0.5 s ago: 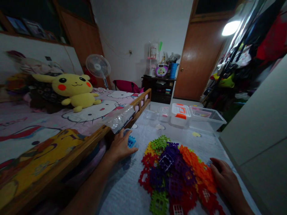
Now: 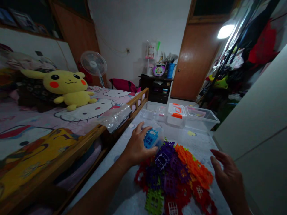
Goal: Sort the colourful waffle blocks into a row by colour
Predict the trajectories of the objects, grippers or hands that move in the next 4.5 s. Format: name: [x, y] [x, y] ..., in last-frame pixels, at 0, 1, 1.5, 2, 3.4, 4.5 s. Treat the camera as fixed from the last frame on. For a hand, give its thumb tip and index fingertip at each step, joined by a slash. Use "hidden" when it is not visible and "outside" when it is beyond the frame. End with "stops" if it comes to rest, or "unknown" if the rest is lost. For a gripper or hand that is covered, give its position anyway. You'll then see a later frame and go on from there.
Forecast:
clear plastic tub: [152, 137] [177, 143] [178, 149] [196, 146] [137, 117] [139, 117]
bunch of blue waffle blocks: [151, 138] [174, 144] [172, 149] [174, 153] stops
left hand: [156, 149]/[152, 129] [160, 142]/[164, 135] [162, 147]/[164, 140] [164, 150]/[165, 142] [142, 119]/[137, 114] [172, 173]/[171, 141]
right hand: [211, 157]/[210, 152] [181, 143]/[188, 132] [180, 152]/[186, 132] [200, 145]/[203, 135] [201, 153]/[202, 149] [177, 168]/[181, 145]

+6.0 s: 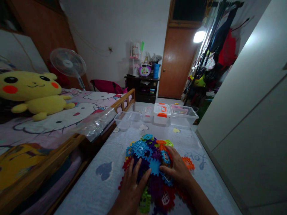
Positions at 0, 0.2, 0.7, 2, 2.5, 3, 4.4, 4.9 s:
pile of multicoloured waffle blocks: [152, 170] [153, 167] [151, 159] [150, 165] [150, 165] [151, 165] [155, 164] [150, 165]
left hand: outside/[150, 171] [148, 202]/[151, 164] [147, 182]/[150, 155] [147, 198]/[148, 160] [151, 182]/[158, 156] [147, 166]/[148, 148] [140, 172]/[138, 148] [136, 195]/[134, 155]
right hand: [161, 167]/[164, 147] [161, 165]/[161, 148] [157, 158]/[158, 146] [151, 150]/[152, 139] [154, 152]/[152, 139] [156, 146]/[152, 139] [167, 130]/[163, 136] [146, 142]/[146, 135]

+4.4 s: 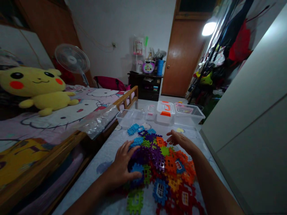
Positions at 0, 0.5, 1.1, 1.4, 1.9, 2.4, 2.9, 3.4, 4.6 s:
pile of multicoloured waffle blocks: [158, 167] [152, 167] [152, 168] [152, 168] [147, 167] [144, 168] [151, 171] [155, 174] [152, 179]
left hand: [141, 174]/[139, 148] [137, 197]/[136, 155] [145, 170]/[143, 145] [141, 162]/[139, 142] [129, 145]/[129, 140] [140, 132]/[140, 133] [144, 128]/[146, 131] [151, 135]/[148, 130] [156, 169]/[158, 139]
right hand: [171, 130]/[166, 137] [148, 142]/[148, 134] [150, 151]/[146, 137] [149, 153]/[143, 139] [148, 135]/[147, 132] [141, 137]/[140, 133] [162, 150]/[163, 149] [192, 200]/[191, 161] [160, 167]/[168, 136]

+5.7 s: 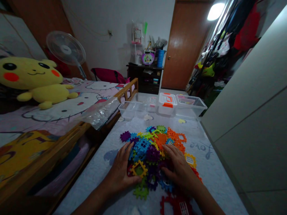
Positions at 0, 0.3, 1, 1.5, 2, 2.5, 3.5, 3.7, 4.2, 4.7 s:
pile of multicoloured waffle blocks: [153, 160] [155, 160] [156, 163] [157, 163] [158, 165] [158, 164] [157, 161] [157, 159] [152, 159] [154, 161]
left hand: [139, 175]/[133, 144] [138, 163]/[130, 142] [151, 155]/[143, 130] [168, 149]/[169, 129] [154, 123]/[153, 119] [148, 138]/[148, 130] [170, 201]/[174, 201] [162, 193]/[166, 189] [153, 186]/[158, 180] [148, 185]/[154, 172]
right hand: [166, 166]/[161, 147] [169, 156]/[166, 144] [162, 164]/[162, 140] [173, 153]/[173, 138] [183, 145]/[183, 136] [178, 148]/[176, 146] [167, 141]/[165, 139] [165, 132]/[166, 135] [148, 130]/[148, 126] [169, 141]/[163, 139]

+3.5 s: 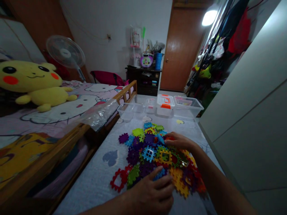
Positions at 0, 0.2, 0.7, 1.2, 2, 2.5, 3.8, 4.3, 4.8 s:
orange waffle block: hidden hidden hidden hidden hidden [184, 140] [189, 142] [194, 138] [189, 140]
left hand: [168, 199]/[171, 199] [160, 191]/[164, 188] [152, 185]/[156, 179] [146, 185]/[153, 171] [135, 134]/[133, 131] [130, 135]/[131, 131] [133, 136]/[132, 133] stops
right hand: [165, 141]/[163, 139] [163, 133]/[164, 135] [147, 131]/[147, 127] [167, 140]/[161, 139] [182, 146]/[177, 143] [186, 142]/[186, 137] [188, 153]/[189, 151] [196, 139]/[197, 141] [191, 143]/[189, 137]

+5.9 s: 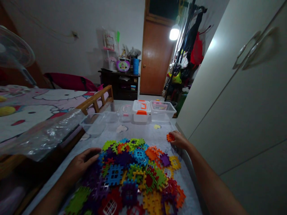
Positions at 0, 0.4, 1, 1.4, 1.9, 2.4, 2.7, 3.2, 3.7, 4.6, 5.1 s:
orange waffle block: [152, 153] [152, 153] [152, 153] [152, 153] [154, 153] [164, 146] [163, 147] [161, 146] stops

